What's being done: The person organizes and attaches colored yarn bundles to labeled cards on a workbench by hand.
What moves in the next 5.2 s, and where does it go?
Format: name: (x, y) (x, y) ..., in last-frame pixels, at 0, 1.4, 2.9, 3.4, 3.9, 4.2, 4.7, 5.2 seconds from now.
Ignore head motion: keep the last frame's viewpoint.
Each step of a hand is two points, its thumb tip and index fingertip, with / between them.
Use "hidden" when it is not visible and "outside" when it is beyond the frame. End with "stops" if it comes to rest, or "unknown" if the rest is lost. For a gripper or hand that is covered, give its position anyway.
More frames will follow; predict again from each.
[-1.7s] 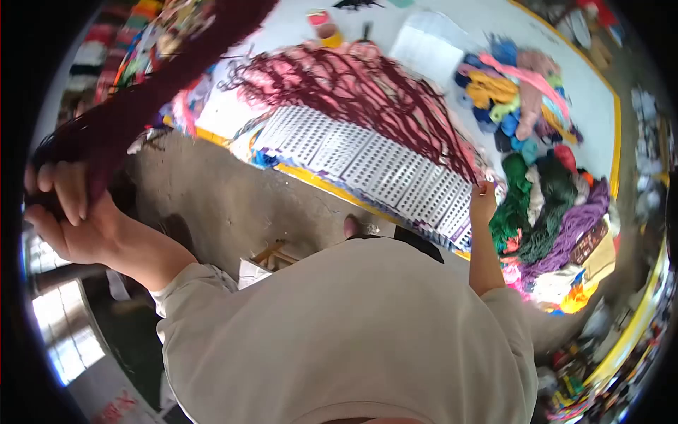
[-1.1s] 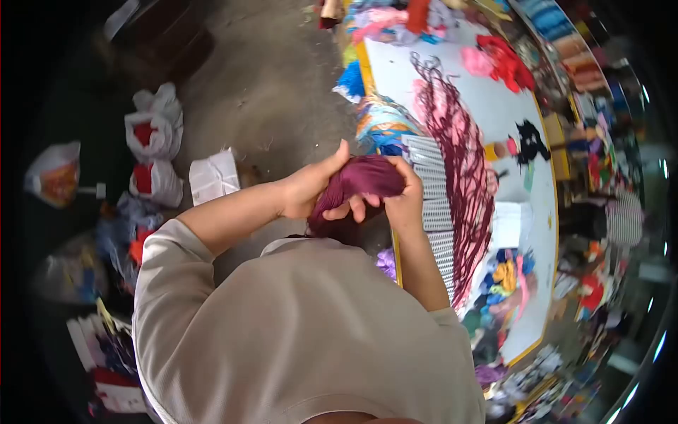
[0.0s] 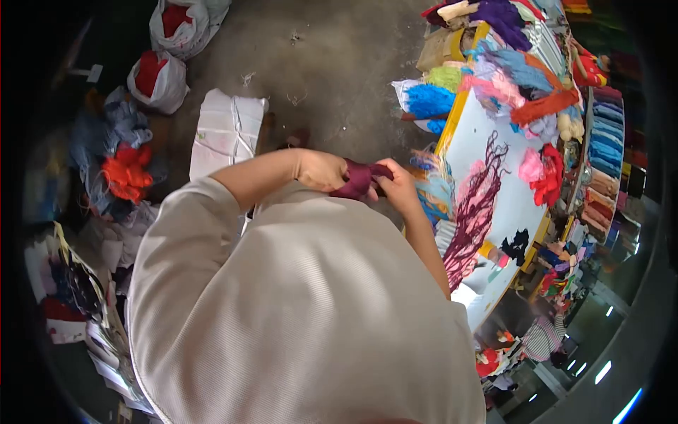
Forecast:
maroon yarn bundle: (358, 178) (465, 106) hidden hidden hidden hidden hidden hidden
left hand: (355, 200)/(371, 198) (471, 100)/(474, 96) (439, 124)/(435, 132) (425, 116)/(420, 125) (453, 72)/(456, 74) (549, 54)/(549, 55) (576, 110)/(579, 104) (578, 111)/(577, 111)
right hand: (376, 174)/(374, 168) (463, 119)/(477, 111) (477, 136)/(485, 134) (477, 136)/(484, 134) (476, 135)/(481, 132) (483, 131)/(490, 129) (431, 147)/(429, 152) (414, 149)/(413, 152)

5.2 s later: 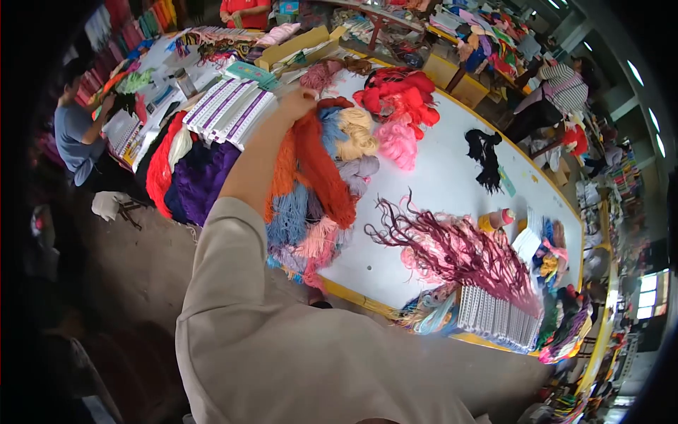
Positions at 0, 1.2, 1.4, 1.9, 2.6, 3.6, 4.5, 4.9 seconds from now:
rust-red yarn bundle: (333, 104) (551, 339) (537, 322) (549, 317) (558, 308) (556, 310) (553, 319) (555, 322)
thick rust-red yarn bundle: (321, 164) (462, 315) (488, 358) (542, 365) (539, 337) stops
left hand: (316, 100)/(316, 96) (530, 322)/(535, 318) (517, 303)/(522, 301) (534, 309)/(535, 302) (545, 315)/(544, 305) (549, 315)/(552, 308) (544, 322)/(548, 317) (549, 325)/(550, 323)
right hand: (392, 350)/(393, 347) (514, 363)/(525, 348) (543, 378)/(541, 367) (570, 353)/(571, 353) (552, 313)/(553, 303) (547, 315)/(547, 310) (542, 323)/(541, 321) (546, 320)/(543, 318)

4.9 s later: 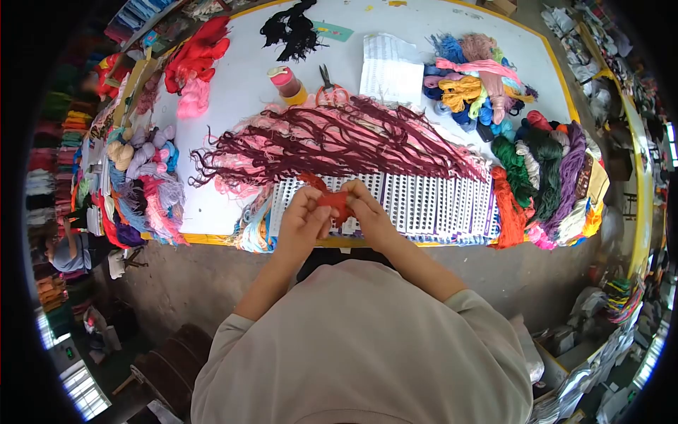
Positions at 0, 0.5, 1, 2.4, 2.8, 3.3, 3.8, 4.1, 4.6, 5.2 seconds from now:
rust-red yarn bundle: (333, 201) (277, 200) (153, 217) (173, 230) (183, 227) (193, 220) (200, 217) (203, 218) (207, 218) (208, 221)
left hand: (329, 210)/(328, 207) (230, 192)/(232, 196) (79, 225)/(78, 233) (157, 214)/(172, 204) (170, 212)/(184, 205) (185, 207)/(197, 200) (197, 206)/(209, 199) (202, 209)/(213, 203) (203, 204)/(216, 196) (198, 202)/(212, 199)
right hand: (349, 196)/(340, 194) (316, 190)/(317, 185) (282, 198)/(283, 193) (186, 219)/(186, 213) (196, 217)/(196, 213) (207, 215)/(204, 210) (214, 214)/(213, 210) (215, 214)/(214, 210) (218, 212)/(218, 208) (228, 206)/(225, 201)

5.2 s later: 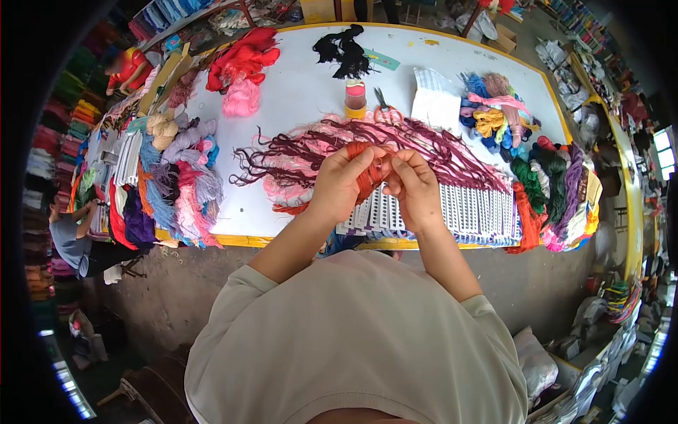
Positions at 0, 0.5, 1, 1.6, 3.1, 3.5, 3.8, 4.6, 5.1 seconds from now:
rust-red yarn bundle: (367, 174) (354, 178) (285, 185) (235, 195) (294, 171) (296, 177) (297, 175) (295, 169) (296, 184)
thin rust-red yarn strands: hidden hidden (372, 175) (473, 207) (397, 182) (400, 182) (400, 181) (400, 185) (398, 179)
left hand: (368, 151)/(382, 152) (357, 158)/(372, 154) (253, 157)/(258, 161) (183, 175)/(182, 176) (335, 175)/(343, 171) (348, 181)/(352, 185) (349, 178)/(350, 182) (328, 164)/(332, 172) (345, 189)/(346, 195)
right hand: (396, 162)/(391, 158) (372, 166)/(367, 161) (412, 164)/(407, 167) (536, 197)/(534, 197) (345, 183)/(349, 184) (345, 176)/(346, 179) stops

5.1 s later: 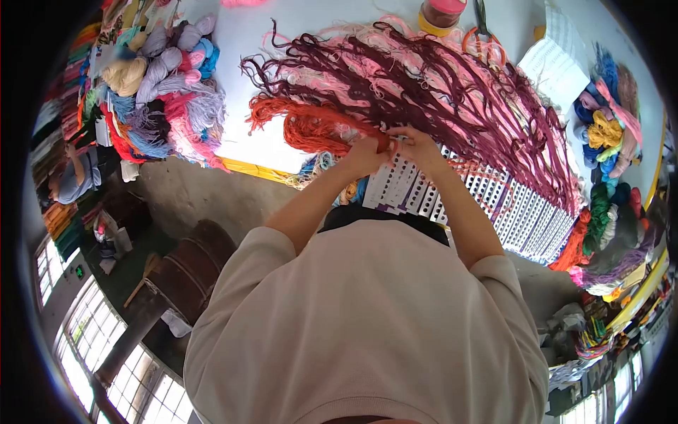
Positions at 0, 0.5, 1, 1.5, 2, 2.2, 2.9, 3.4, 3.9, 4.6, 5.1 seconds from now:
rust-red yarn bundle: (318, 127) (231, 125) (80, 220) (191, 243) (235, 262) (232, 269) (239, 278) (247, 281) (256, 275) (234, 269) (268, 126)
thin rust-red yarn strands: (466, 166) (357, 132) (301, 116) (216, 165) stops
thin rust-red yarn strands: hidden hidden hidden hidden hidden hidden hidden hidden hidden (250, 314) (480, 212)
left hand: (389, 151)/(388, 156) (155, 120)/(163, 124) (41, 260)/(53, 245) (150, 235)/(199, 205) (211, 266)/(259, 249) (203, 263)/(247, 257) (180, 273)/(265, 277) (222, 281)/(263, 276) (238, 275)/(270, 270) (236, 259)/(256, 271) (153, 132)/(155, 128)
right hand: (390, 144)/(391, 137) (383, 149)/(391, 137) (383, 150)/(389, 140) (220, 248)/(214, 236) (252, 260)/(250, 249) (251, 268)/(248, 258) (260, 271)/(260, 262) (271, 280)/(267, 269) (271, 270)/(271, 264) (317, 263)/(315, 252) (585, 268)/(581, 266)

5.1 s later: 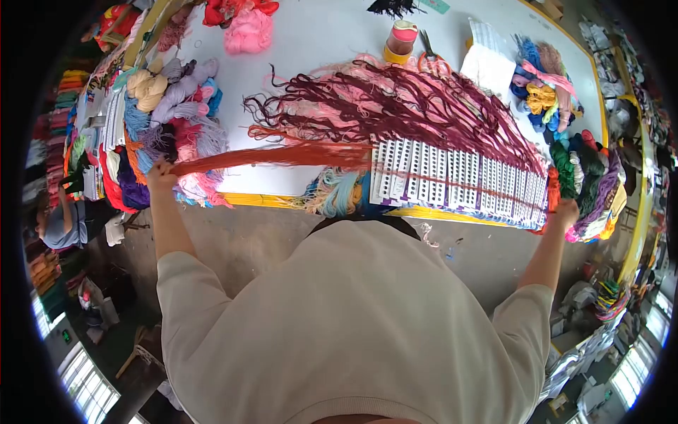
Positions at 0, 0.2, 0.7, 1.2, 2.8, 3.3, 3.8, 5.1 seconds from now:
rust-red yarn bundle: (270, 157) (264, 155) (311, 139) (320, 131) (227, 285) (248, 149) (282, 173) (284, 196)
thin rust-red yarn strands: (466, 188) (481, 194) (463, 139) (461, 136) (254, 181) hidden hidden hidden
left hand: (162, 156)/(164, 152) (219, 140)/(226, 136) (383, 143)/(383, 148) (376, 137)/(382, 139) outside (284, 96)/(325, 96) (307, 145)/(365, 138) (339, 185)/(369, 169)
right hand: (569, 198)/(565, 199) (548, 171)/(546, 167) (391, 142)/(392, 141) (391, 144)/(390, 141) (406, 183)/(414, 166) (396, 175)/(404, 156) (341, 168)/(339, 158) (366, 198)/(360, 195)

